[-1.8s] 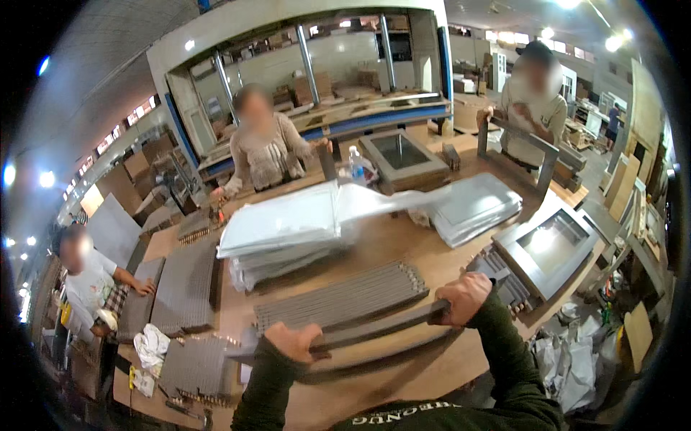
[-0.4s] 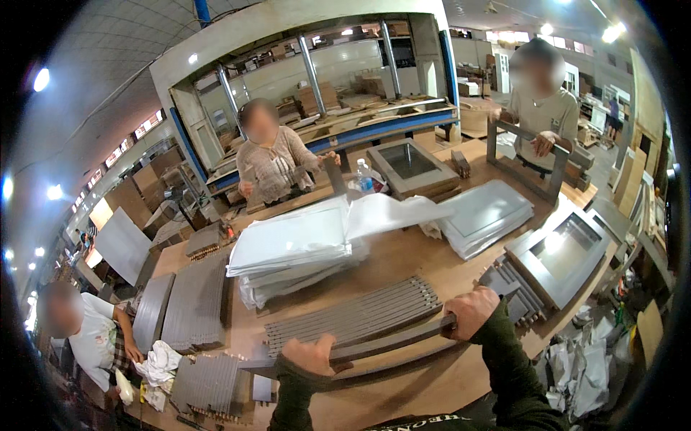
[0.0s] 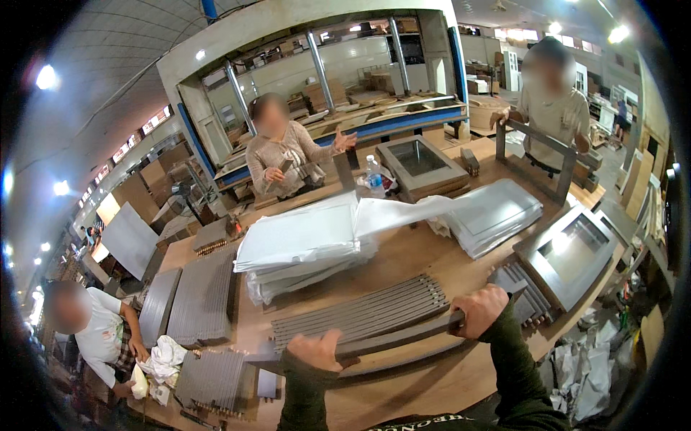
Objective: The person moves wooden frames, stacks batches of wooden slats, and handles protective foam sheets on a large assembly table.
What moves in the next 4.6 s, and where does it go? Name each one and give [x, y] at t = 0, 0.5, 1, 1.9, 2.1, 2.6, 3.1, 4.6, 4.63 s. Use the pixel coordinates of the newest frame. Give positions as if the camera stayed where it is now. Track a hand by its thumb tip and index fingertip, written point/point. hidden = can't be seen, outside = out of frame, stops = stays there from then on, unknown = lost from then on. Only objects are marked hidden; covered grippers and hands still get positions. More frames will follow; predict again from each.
left hand: [363, 357]/[335, 338] [408, 372]/[400, 355] [420, 402]/[429, 381] outside outside outside outside [342, 366]/[311, 357] [342, 365]/[311, 355]

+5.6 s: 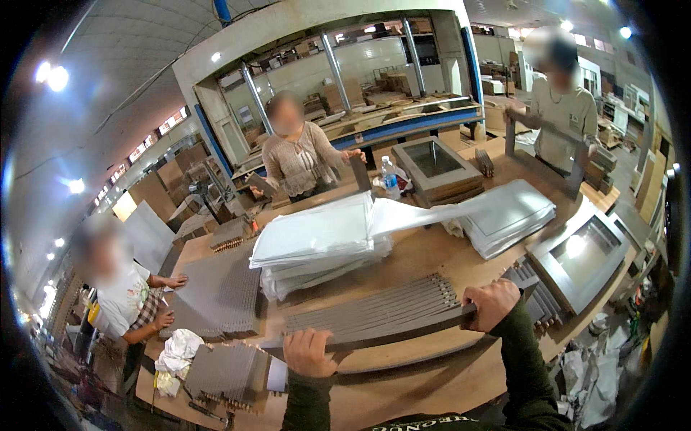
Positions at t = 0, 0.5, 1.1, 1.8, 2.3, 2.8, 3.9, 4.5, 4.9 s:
grey wooden door frame with glass: [391, 345] [383, 347] [392, 362] [406, 287] [422, 349] [449, 320] [422, 322] [554, 296] [590, 259]
left hand: [358, 349]/[326, 338] [335, 386]/[319, 376] [421, 394]/[428, 389] [330, 353]/[295, 304] [412, 354]/[394, 340] [409, 346]/[388, 326] [307, 362]/[305, 364] [452, 339]/[439, 335] [555, 281]/[537, 271]
right hand: [466, 323]/[473, 301] [464, 320]/[472, 296] [466, 347]/[474, 310] [428, 353]/[441, 318] [486, 332]/[499, 317] [504, 313]/[525, 264] [507, 335]/[517, 311] [618, 310]/[613, 300] [626, 252]/[623, 251]

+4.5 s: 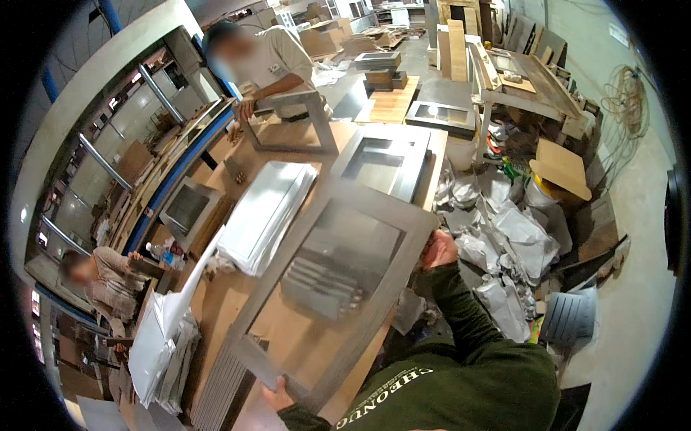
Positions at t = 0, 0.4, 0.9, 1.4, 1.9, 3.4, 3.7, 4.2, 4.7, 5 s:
grey wooden door frame with glass: [329, 286] [367, 197] [364, 194] [353, 195] stops
short grey rail with dowels: hidden hidden [309, 298] [295, 303] outside [252, 338] [264, 349] [280, 344] [285, 349] [270, 353]
long grey wooden slat: hidden hidden hidden hidden [250, 390] [243, 410] [243, 413] [260, 401] stops
left hand: [277, 377]/[274, 374] [330, 259]/[308, 262] [334, 305]/[311, 312] [322, 316]/[299, 317] outside [280, 352]/[275, 348] [284, 358]/[279, 355] [292, 355]/[289, 347] [303, 355]/[289, 344] [291, 361]/[277, 347]
right hand: [438, 230]/[424, 224] [425, 143]/[422, 144] [409, 166]/[411, 163] [416, 226]/[422, 213] [273, 344]/[269, 322] [308, 351]/[303, 342] [310, 350]/[302, 341] [320, 335]/[319, 332] [325, 346]/[320, 334] [308, 345]/[296, 332]

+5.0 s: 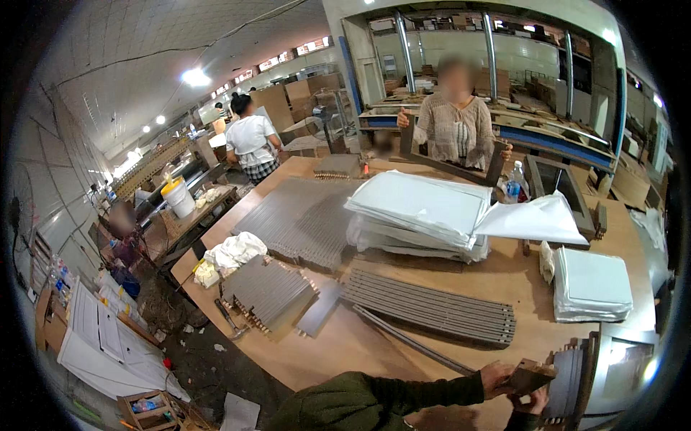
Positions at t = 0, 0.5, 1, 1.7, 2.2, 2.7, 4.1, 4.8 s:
short grey rail with dowels: [529, 378] [531, 369] [516, 377] [529, 389] [538, 354] [517, 382] [530, 385] [537, 370]
long grey wooden slat: [423, 349] [417, 349] [422, 359] [448, 374] [427, 366] [411, 358] [416, 373] [432, 363]
left hand: [506, 391]/[516, 370] [519, 381]/[532, 359] [517, 379]/[524, 367] [518, 370]/[528, 350] [535, 349]/[540, 324] [506, 389]/[506, 380] [407, 371]/[410, 360] [419, 369]/[420, 353]
right hand: [509, 391]/[521, 376] [514, 392]/[531, 376] [498, 426]/[500, 428] [502, 418]/[503, 421] [504, 418]/[507, 420] [512, 416]/[526, 411] [507, 383]/[547, 380] [509, 375]/[541, 366]

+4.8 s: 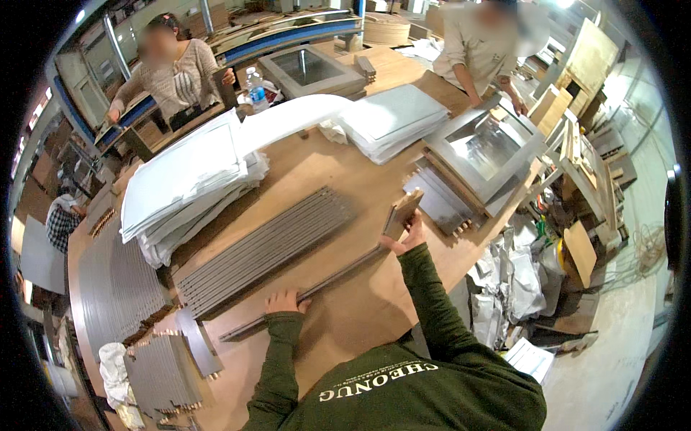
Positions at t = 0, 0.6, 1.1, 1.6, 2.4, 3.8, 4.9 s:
short grey rail with dowels: [402, 215] [379, 234] [371, 251] [354, 254] [383, 244] [419, 232] [414, 235]
long grey wooden slat: [313, 290] [290, 306] [297, 304] [293, 305] [295, 308] [315, 309] [314, 315]
left hand: [311, 302]/[297, 291] [372, 255]/[365, 249] [370, 253]/[367, 243] [358, 270]/[354, 257] [331, 294]/[322, 279] [249, 235]/[237, 228] [215, 194]/[215, 192]
right hand: [383, 238]/[402, 210] [384, 257]/[392, 239] [413, 259]/[417, 251] [407, 268]/[411, 263] [389, 271]/[398, 245] [396, 251]/[387, 255] [404, 247]/[388, 262]

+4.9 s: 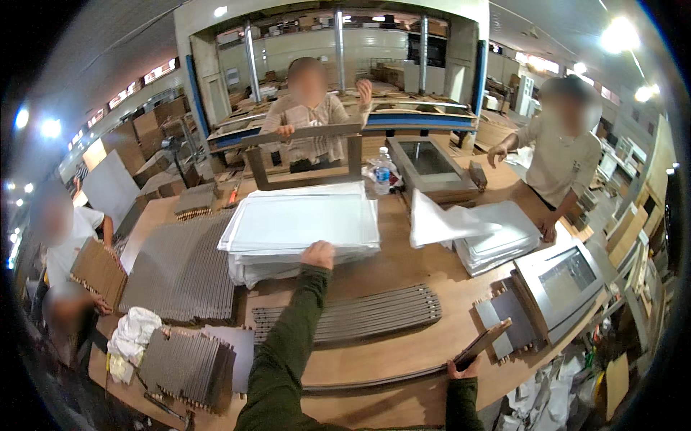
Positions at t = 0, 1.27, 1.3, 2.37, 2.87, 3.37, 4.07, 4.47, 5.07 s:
short grey rail with dowels: [482, 344] [467, 344] [472, 352] [460, 325] [461, 319] [458, 324] stops
long grey wooden slat: [362, 385] [350, 385] [356, 387] [361, 382] [372, 377] [364, 379] [364, 380] [360, 382] [379, 380]
clear glass pane: [302, 219] [302, 225] [302, 225] [302, 225] [302, 225] [302, 225] [302, 225] [300, 225] [335, 264]
left hand: [328, 249]/[329, 247] [219, 312]/[200, 306] [223, 312]/[204, 306] [241, 316]/[215, 319] [242, 314]/[216, 319] [232, 298]/[211, 299] [237, 257]/[235, 256] [252, 261]/[259, 264] [311, 297]/[313, 280]
right hand: [468, 353]/[450, 362] [459, 356]/[456, 356] [458, 359]/[459, 357] [456, 355]/[478, 344] [460, 351]/[481, 340] [453, 355]/[476, 343] stops

